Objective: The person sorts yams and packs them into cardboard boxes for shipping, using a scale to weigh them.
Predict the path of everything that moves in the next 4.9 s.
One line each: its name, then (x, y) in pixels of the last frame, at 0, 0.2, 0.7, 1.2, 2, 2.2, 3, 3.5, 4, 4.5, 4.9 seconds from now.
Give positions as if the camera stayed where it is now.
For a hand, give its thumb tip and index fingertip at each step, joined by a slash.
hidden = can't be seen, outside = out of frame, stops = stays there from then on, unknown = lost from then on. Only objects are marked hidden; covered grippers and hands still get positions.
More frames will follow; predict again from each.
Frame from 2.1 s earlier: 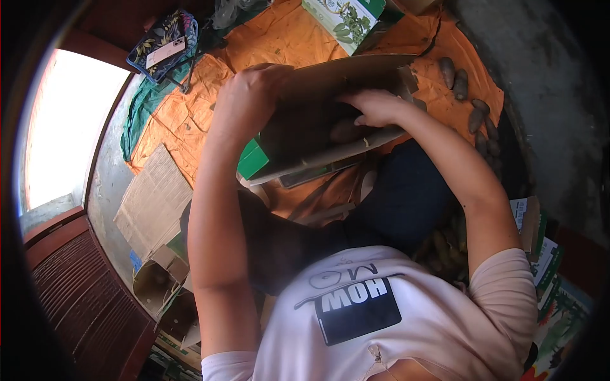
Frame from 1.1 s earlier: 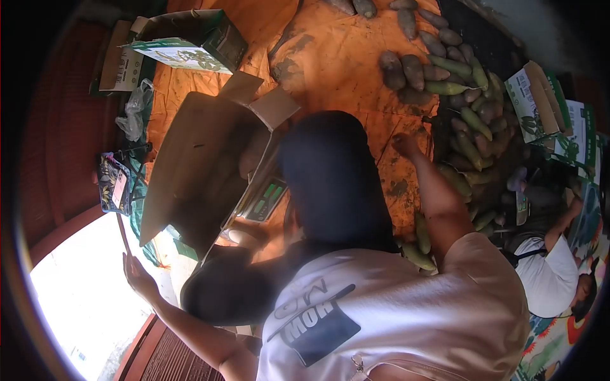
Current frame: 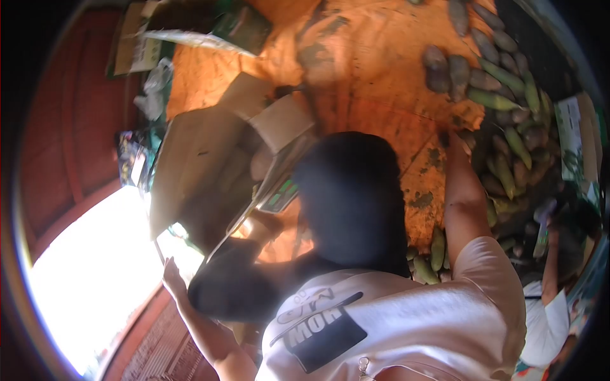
long brown yam: (463, 141) (459, 140) (454, 94) (216, 174) (239, 139) stops
plump purple-brown yam: (436, 69) (436, 69) (436, 69) (436, 69) (436, 69) (436, 69) (436, 69) (434, 65) (400, 64) (394, 67) (359, 88)
left hand: (172, 262)/(171, 256) (171, 262)/(169, 255) (141, 245)/(131, 235) (154, 226)/(147, 218) (151, 235)/(149, 227) (140, 237)/(137, 227) (152, 260)/(150, 255) (167, 265)/(168, 261) (167, 259)/(168, 256) (168, 260)/(168, 255) (154, 260)/(149, 253)
right hand: (453, 131)/(465, 149) (452, 134)/(459, 138) (449, 121)/(469, 106) (213, 219)/(167, 199) (192, 162)/(174, 142) (383, 100)/(384, 85) (431, 122)/(438, 110) (428, 88)/(442, 72) (399, 71)/(431, 69) (385, 76)/(397, 80) (409, 135)/(413, 133)

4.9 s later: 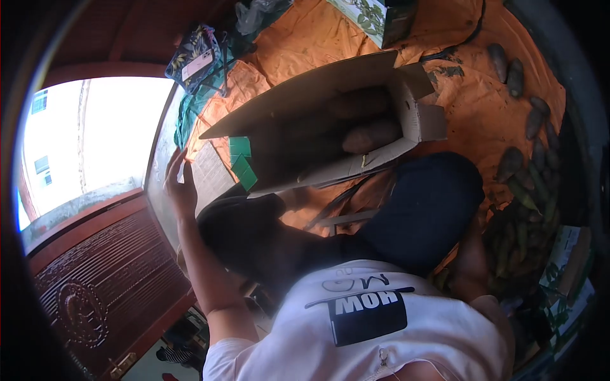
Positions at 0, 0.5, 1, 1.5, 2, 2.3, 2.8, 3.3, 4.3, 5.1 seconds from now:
plump purple-brown yam: (456, 129) (415, 128) (335, 130) (341, 133) (342, 135) (345, 135) (343, 111) (318, 125) stops
left hand: (187, 161)/(185, 150) (201, 326)/(217, 332) (219, 351)/(229, 361) (217, 342)/(222, 354) (209, 329)/(212, 347) (208, 124)/(200, 101) (232, 127)/(234, 124) (233, 124)/(236, 119) (192, 105)/(196, 97) (189, 111)/(190, 94)
right hand: (461, 187)/(461, 187) (524, 190)/(541, 181) (318, 144)/(337, 104) (322, 146)/(342, 106) (321, 147)/(341, 112) (323, 147)/(342, 111) (315, 127)/(335, 104) (514, 130)/(512, 127) (479, 198)/(479, 191) (525, 159)/(530, 148)

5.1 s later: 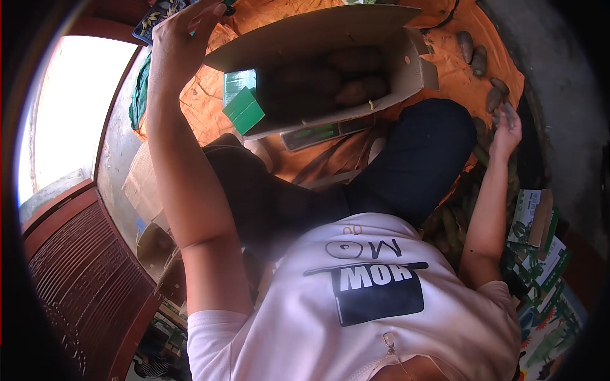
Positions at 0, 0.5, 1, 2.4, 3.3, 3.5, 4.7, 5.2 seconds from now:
open cardboard box with green flaps: (322, 74) (322, 74) (322, 74) (322, 74) (322, 74) (322, 74) (313, 73) (178, 117)
small brown yam: (499, 114) (372, 65) (356, 50) hidden hidden hidden hidden hidden
left hand: (218, 10)/outside (217, 12)/(212, 2) (205, 17)/(206, 6) (213, 22)/(216, 20) (202, 23)/(205, 22) (192, 25)/(197, 22) (234, 45)/(236, 43) (111, 147)/(112, 147)
right hand: (502, 112)/(506, 105) (376, 74)/(370, 65) (363, 66)/(342, 46) (427, 183)/(424, 189) (494, 137)/(492, 136) (508, 109)/(506, 107) (393, 91)/(394, 92) (209, 119)/(209, 119)

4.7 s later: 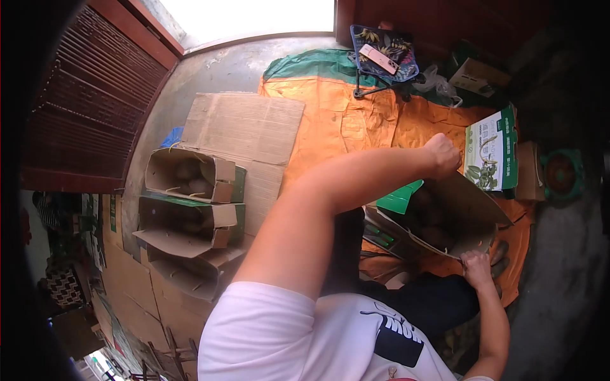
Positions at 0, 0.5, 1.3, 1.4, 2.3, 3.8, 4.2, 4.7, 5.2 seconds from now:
open cardboard box with green flaps: (438, 214) (355, 142) (211, 127) stops
green and white printed radish box: (492, 150) (492, 150) (492, 150) (492, 150) (492, 150) (494, 158) (495, 163) (500, 205) (507, 200)
left hand: (445, 169)/(444, 167) (302, 89)/(299, 89) (196, 122)/(188, 107) (234, 146)/(229, 131) (417, 217)/(430, 201) (513, 180)/(522, 174) (508, 177)/(517, 169) (513, 162)/(518, 156) (497, 172)/(511, 156)
right hand: (466, 261)/(466, 262) (398, 189)/(398, 189) (346, 160)/(340, 153) (398, 180)/(394, 175) (503, 270)/(505, 263) (501, 181)/(501, 184) (515, 190)/(510, 195) (541, 219)/(539, 220) (550, 239)/(552, 233)

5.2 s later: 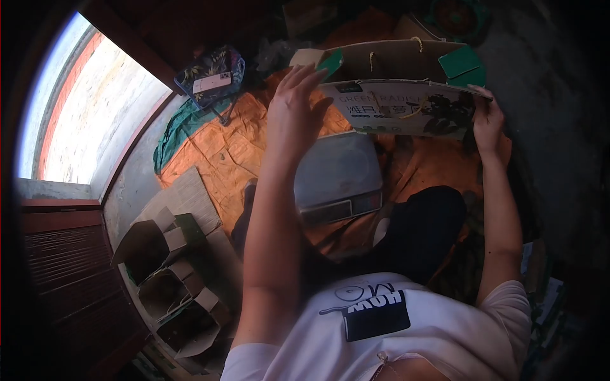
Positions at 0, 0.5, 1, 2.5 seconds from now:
green and white printed radish box: (400, 93) (331, 146) (333, 155) (341, 169)
left hand: (327, 98)/(326, 69) (291, 162)/(306, 150) (298, 176)/(314, 161) (311, 161)/(309, 150)
right hand: (475, 92)/(472, 84) (417, 137)/(410, 130) (417, 150)/(411, 142) (428, 179)/(419, 168)

